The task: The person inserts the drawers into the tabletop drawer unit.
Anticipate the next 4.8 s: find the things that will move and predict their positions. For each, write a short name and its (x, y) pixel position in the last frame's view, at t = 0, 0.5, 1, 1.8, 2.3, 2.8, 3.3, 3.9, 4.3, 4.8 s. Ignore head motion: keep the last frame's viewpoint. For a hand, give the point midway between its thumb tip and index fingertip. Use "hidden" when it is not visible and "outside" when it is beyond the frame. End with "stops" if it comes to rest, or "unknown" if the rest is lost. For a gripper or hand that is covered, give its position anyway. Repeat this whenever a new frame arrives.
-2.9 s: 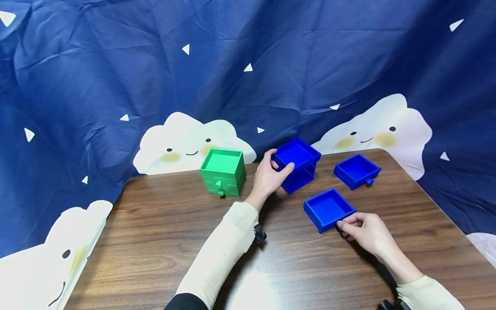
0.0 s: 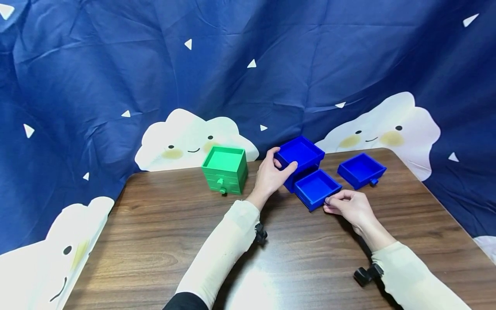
small blue drawer with knob: (317, 189) (315, 187) (315, 188) (313, 186) (311, 184) (309, 183) (307, 183) stops
right hand: (332, 201) (329, 198) (328, 199) (327, 197) (323, 194) (319, 191) (316, 188) (313, 183) stops

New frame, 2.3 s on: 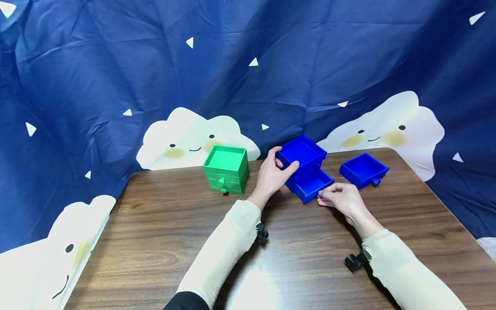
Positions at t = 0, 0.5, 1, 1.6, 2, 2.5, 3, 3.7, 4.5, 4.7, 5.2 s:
right hand: (325, 194) (321, 190) (318, 188) (315, 183) (313, 181) (315, 182) (320, 182) (331, 181) (350, 180) (355, 179) (366, 180)

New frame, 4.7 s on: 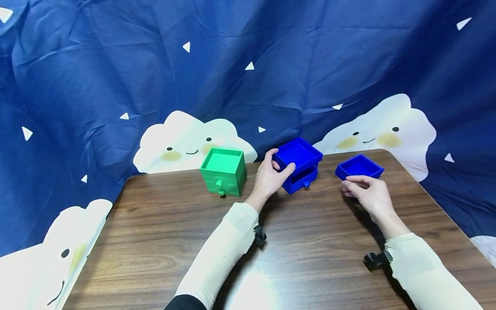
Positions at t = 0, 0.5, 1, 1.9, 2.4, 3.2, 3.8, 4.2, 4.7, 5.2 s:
right hand: (350, 180) (361, 181) (373, 181) stops

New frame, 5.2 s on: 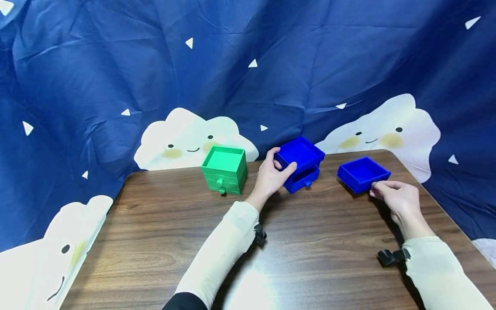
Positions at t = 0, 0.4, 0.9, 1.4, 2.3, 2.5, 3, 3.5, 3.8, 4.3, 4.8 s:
small blue drawer with knob: (363, 175) (361, 175) (358, 176) (353, 177) (344, 178) (341, 179) (335, 180) (328, 182) (325, 182) (322, 181) (321, 181)
right hand: (378, 183) (376, 185) (372, 186) (369, 187) (360, 190) (358, 190) (351, 191) (343, 192) (341, 192) (337, 192) (337, 191)

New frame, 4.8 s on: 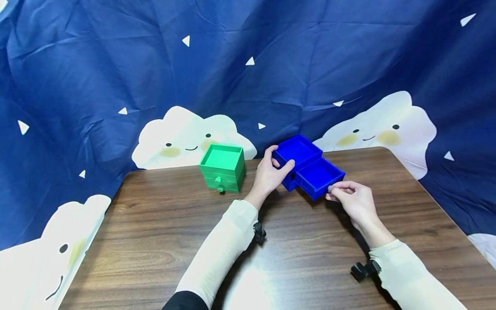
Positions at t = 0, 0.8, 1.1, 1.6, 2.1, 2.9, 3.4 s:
small blue drawer with knob: (319, 178) (317, 178) (316, 177) (315, 177) (313, 176) (311, 174) (308, 172)
right hand: (335, 188) (331, 188) (330, 188) (329, 187) (327, 185) (320, 180) (316, 176)

